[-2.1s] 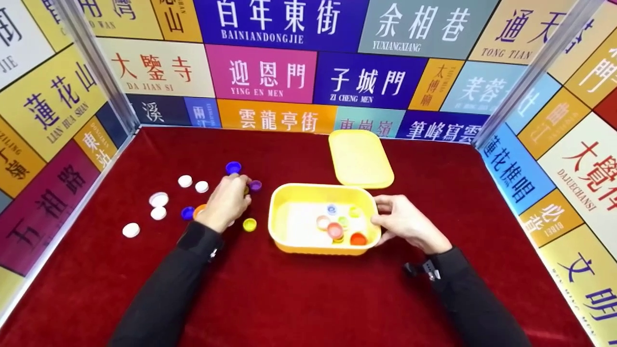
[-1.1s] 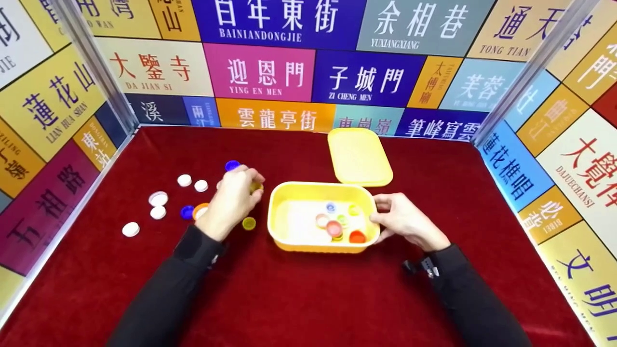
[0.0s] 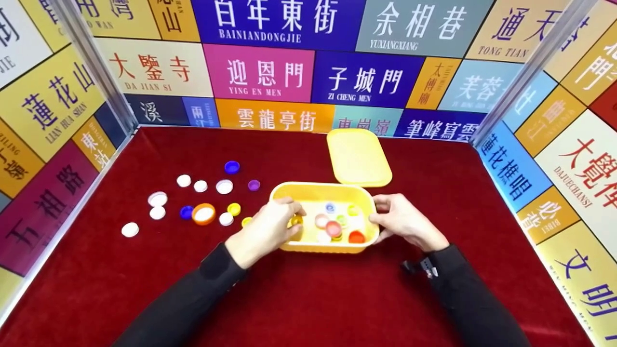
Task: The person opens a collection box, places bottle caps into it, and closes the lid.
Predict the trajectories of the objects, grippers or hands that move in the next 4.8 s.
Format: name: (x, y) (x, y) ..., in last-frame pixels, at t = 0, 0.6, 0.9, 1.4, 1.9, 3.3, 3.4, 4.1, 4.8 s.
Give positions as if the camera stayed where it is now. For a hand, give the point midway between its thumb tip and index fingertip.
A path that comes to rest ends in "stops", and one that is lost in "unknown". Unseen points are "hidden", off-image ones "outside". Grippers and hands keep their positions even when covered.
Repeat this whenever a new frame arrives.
purple bottle cap: (254, 185) (254, 185) (254, 185) (254, 185) (254, 185) (262, 179) (267, 180) (298, 209) (299, 214)
left hand: (309, 216) (310, 215) (307, 208) (292, 184) (275, 177) (278, 177) (284, 179) (310, 207) (311, 205)

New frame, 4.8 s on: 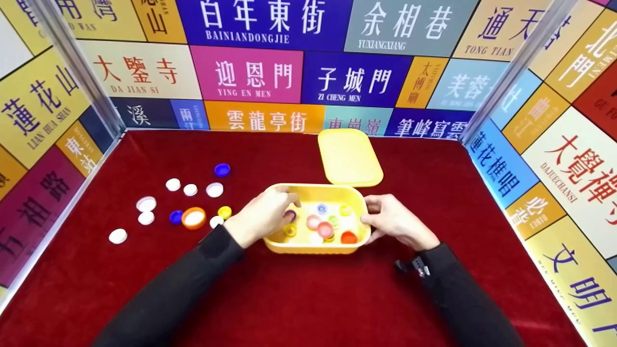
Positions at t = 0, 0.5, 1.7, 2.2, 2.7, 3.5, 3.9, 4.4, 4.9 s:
blue bottle cap: (222, 170) (222, 170) (222, 170) (229, 174) (235, 173) (275, 191) (297, 216) (302, 233) (302, 234)
left hand: (303, 207) (296, 186) (239, 165) (237, 172) (246, 170) (288, 187) (310, 213) (314, 219) (314, 217)

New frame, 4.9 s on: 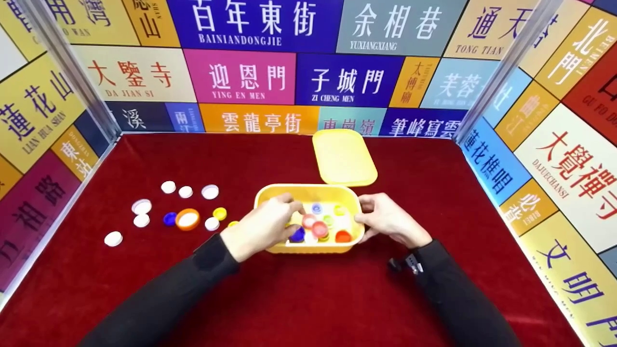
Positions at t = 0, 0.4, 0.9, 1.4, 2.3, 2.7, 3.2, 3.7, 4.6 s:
pinkish-white bottle cap: (210, 192) (210, 192) (210, 192) (213, 192) (218, 192) (232, 190) (268, 202) (275, 219) (270, 225)
left hand: (307, 216) (299, 205) (271, 181) (238, 183) (228, 188) (244, 184) (280, 197) (291, 214) (280, 202)

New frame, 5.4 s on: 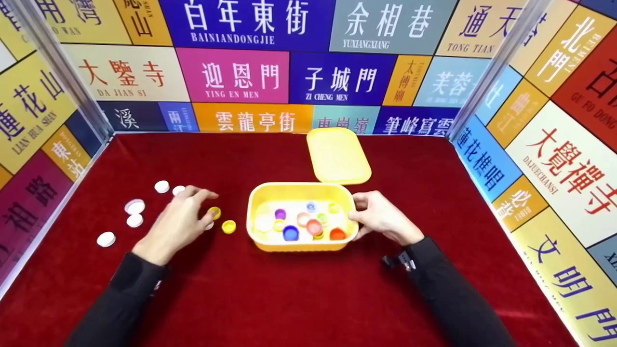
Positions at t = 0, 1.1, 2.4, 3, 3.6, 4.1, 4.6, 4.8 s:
large orange cap with white inside: hidden (185, 218) (274, 207) (286, 215) stops
left hand: (222, 200) (200, 212) (286, 204) (300, 208) (293, 202) (263, 191) (229, 204) (228, 210)

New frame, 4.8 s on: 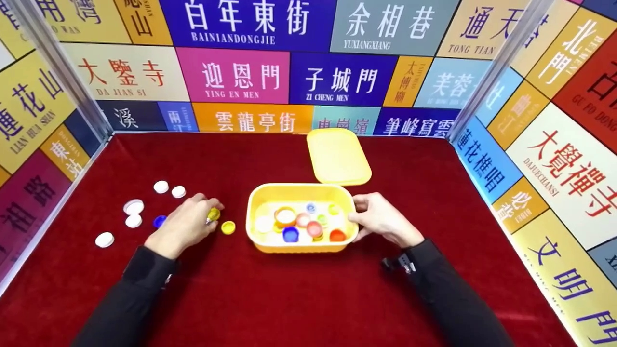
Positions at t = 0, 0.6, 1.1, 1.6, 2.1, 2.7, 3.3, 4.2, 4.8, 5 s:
yellow bottle cap: (213, 213) (214, 213) (222, 204) (255, 201) (266, 209) stops
left hand: (227, 211) (226, 211) (233, 201) (268, 196) (277, 206) (277, 203) (262, 188) (175, 179) (172, 186) (173, 186)

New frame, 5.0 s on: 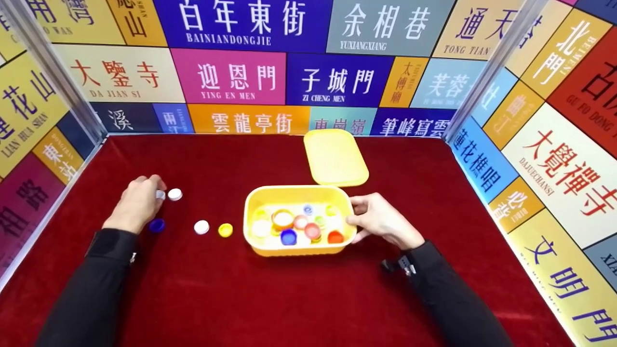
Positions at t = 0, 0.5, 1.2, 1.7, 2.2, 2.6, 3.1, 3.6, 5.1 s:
white bottle cap: (160, 195) (181, 187) (258, 201) (263, 216) stops
white bottle cap: (174, 194) (174, 194) (174, 194) (174, 194) (174, 194) (174, 194) hidden hidden (223, 188)
left hand: (168, 189) (193, 181) (268, 199) (276, 210) (275, 202) (254, 185) (210, 173) (199, 185) (235, 184)

